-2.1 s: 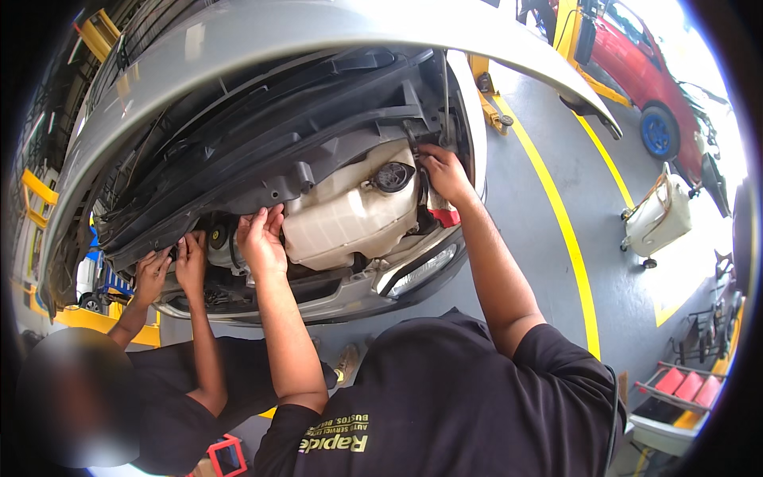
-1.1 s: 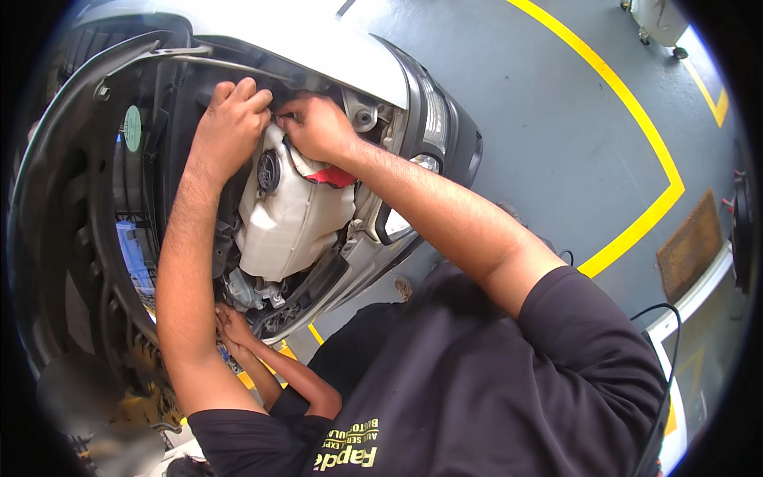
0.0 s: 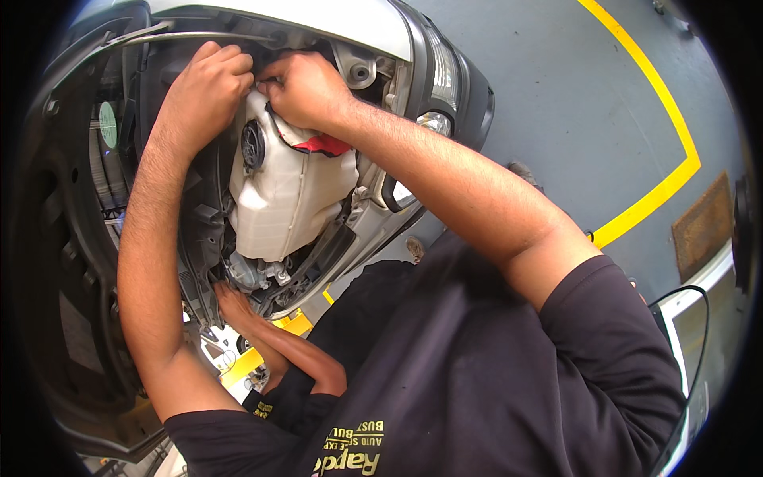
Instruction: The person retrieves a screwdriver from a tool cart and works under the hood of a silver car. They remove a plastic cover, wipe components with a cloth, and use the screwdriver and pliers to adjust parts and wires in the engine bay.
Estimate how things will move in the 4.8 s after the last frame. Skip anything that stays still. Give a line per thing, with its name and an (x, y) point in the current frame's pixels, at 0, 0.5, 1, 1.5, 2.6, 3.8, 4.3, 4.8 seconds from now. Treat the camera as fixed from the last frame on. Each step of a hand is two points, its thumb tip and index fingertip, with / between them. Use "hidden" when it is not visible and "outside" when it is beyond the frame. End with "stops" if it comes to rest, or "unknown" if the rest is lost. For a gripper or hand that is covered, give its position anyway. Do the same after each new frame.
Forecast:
dirty beige, red and navy rag: (311, 141) (317, 143) (311, 144) (315, 148) (317, 144) (319, 144) (343, 133) (266, 249)
left hand: (239, 86)/(239, 89) (240, 87)/(241, 83) (242, 91)/(238, 83) (240, 91)/(238, 83) (242, 86)/(240, 84) (251, 87)/(250, 78) (303, 176)/(231, 130) (277, 283)/(255, 261)
right hand: (264, 89)/(265, 83) (264, 90)/(261, 77) (262, 88)/(262, 85) (267, 90)/(265, 81) (272, 86)/(271, 81) (275, 85)/(276, 74) (301, 91)/(274, 60) (244, 208)/(243, 218)

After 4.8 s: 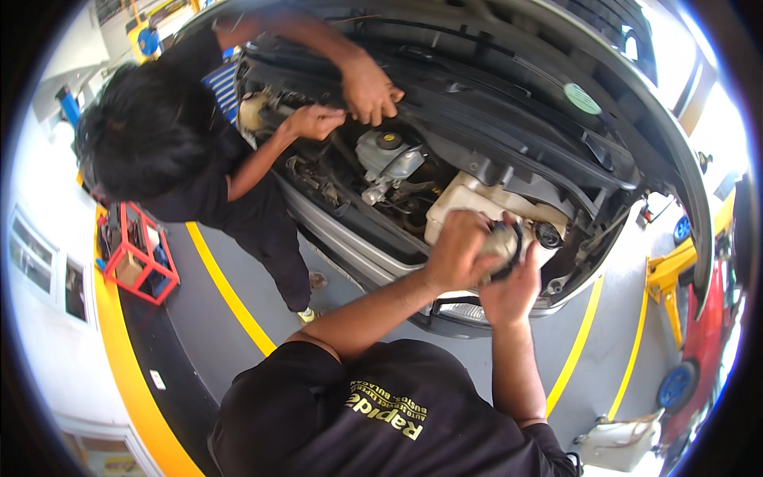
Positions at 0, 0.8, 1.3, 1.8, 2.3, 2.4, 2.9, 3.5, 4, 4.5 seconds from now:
dirty beige, red and navy rag: (502, 248) (387, 252) (358, 236) (378, 217) (359, 218) (352, 228) (344, 233) stops
left hand: (500, 270)/(495, 237) (378, 286)/(379, 256) (354, 251)/(357, 210) (366, 230)/(365, 199) (351, 256)/(357, 228) (344, 261)/(351, 232) (336, 265)/(341, 235) (336, 264)/(341, 234) (340, 260)/(331, 217) (346, 256)/(333, 212)
right hand: (537, 243)/(505, 216) (386, 243)/(376, 250) (363, 216)/(350, 227) (393, 206)/(377, 204) (356, 215)/(360, 231) (351, 220)/(356, 237) (343, 225)/(351, 244) (349, 226)/(354, 245) (358, 219)/(350, 224) (357, 222)/(348, 220)

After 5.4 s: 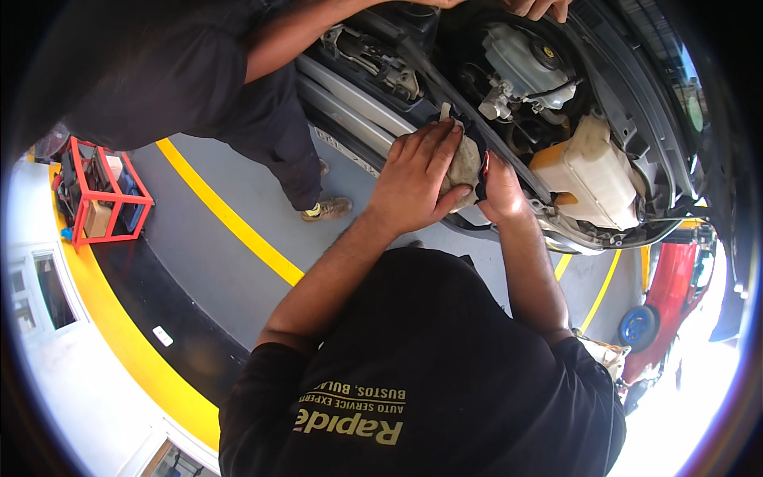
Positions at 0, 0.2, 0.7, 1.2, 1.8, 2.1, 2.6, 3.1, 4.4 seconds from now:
dirty beige, red and navy rag: (465, 162) (466, 162) (454, 155) (435, 166) (422, 162) (411, 121) outside hidden (439, 20)
left hand: (465, 189)/(457, 127) (466, 188)/(456, 126) (455, 172)/(438, 130) (439, 177)/(421, 142) (426, 173)/(410, 142) (414, 130)/(408, 94) outside outside outside
right hand: (480, 138)/(455, 127) (477, 140)/(455, 129) (477, 133)/(464, 128) (490, 1)/outside (494, 3)/outside (502, 5)/(506, 4) (497, 3)/(498, 2) outside outside

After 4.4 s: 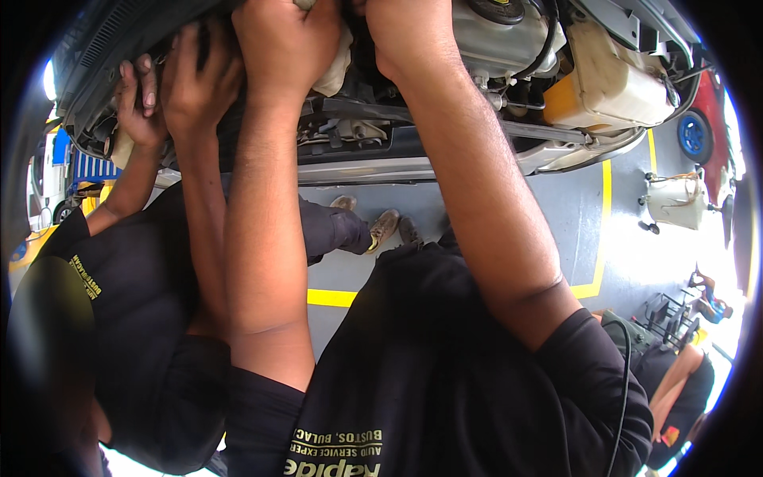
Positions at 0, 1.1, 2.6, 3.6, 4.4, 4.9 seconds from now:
dirty beige, red and navy rag: (331, 62) (324, 64) (346, 54) (307, 80) (343, 62) (321, 69)

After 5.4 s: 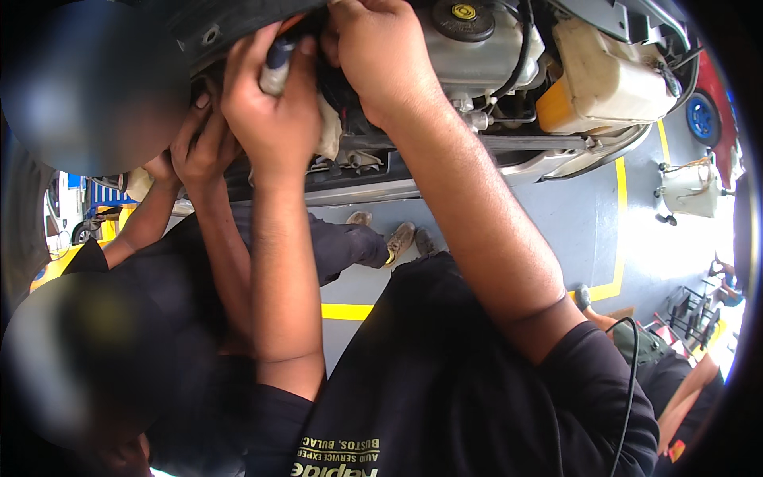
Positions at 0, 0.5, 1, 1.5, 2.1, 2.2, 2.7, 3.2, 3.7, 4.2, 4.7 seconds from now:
dirty beige, red and navy rag: (322, 113) (340, 244) (410, 329) (352, 400) (248, 377) (257, 383) (258, 375) (142, 257) (120, 188) (123, 181) (133, 183)
left hand: (307, 38)/(290, 20) (367, 263)/(271, 235) (435, 330)/(383, 324) (356, 400)/(347, 397) (247, 379)/(248, 381) (251, 382)/(254, 384) (252, 373)/(261, 381) (137, 256)/(141, 255) (118, 191)/(117, 188) (121, 186)/(121, 184) (130, 186)/(131, 187)
right hand: outside/(307, 4) (355, 204)/(334, 206) (380, 314)/(371, 329) outside (165, 473)/(165, 473) (139, 459)/(139, 457) (86, 356)/(90, 356) (115, 225)/(116, 222) (115, 159)/(117, 156) (119, 126)/(121, 125) (124, 117)/(126, 115)

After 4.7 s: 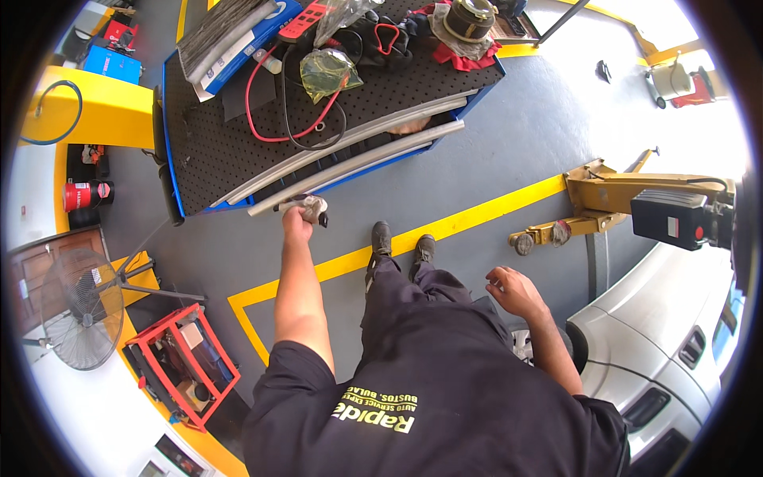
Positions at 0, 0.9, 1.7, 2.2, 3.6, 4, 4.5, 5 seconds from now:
dirty beige, red and navy rag: (311, 210) (361, 288) (370, 261) (309, 389) (318, 474) outside outside outside
screwdriver with blue and black handle: hidden (425, 214) (436, 193) (262, 297) outside outside outside outside
blue tool cart drawer with silver handle: (359, 165) (344, 140) (344, 140) hidden hidden hidden hidden hidden
blue drawer of screwdrivers and pliers: hidden (397, 268) (378, 234) hidden hidden hidden hidden hidden
left hand: (302, 206)/(301, 196) (349, 282)/(353, 277) (361, 250)/(365, 251) (305, 388)/(309, 385) outside (301, 459)/(303, 452) outside outside
right hand: (490, 288)/(493, 281) (430, 234)/(435, 225) (445, 212)/(443, 203) (274, 305)/(277, 300) outside outside outside outside

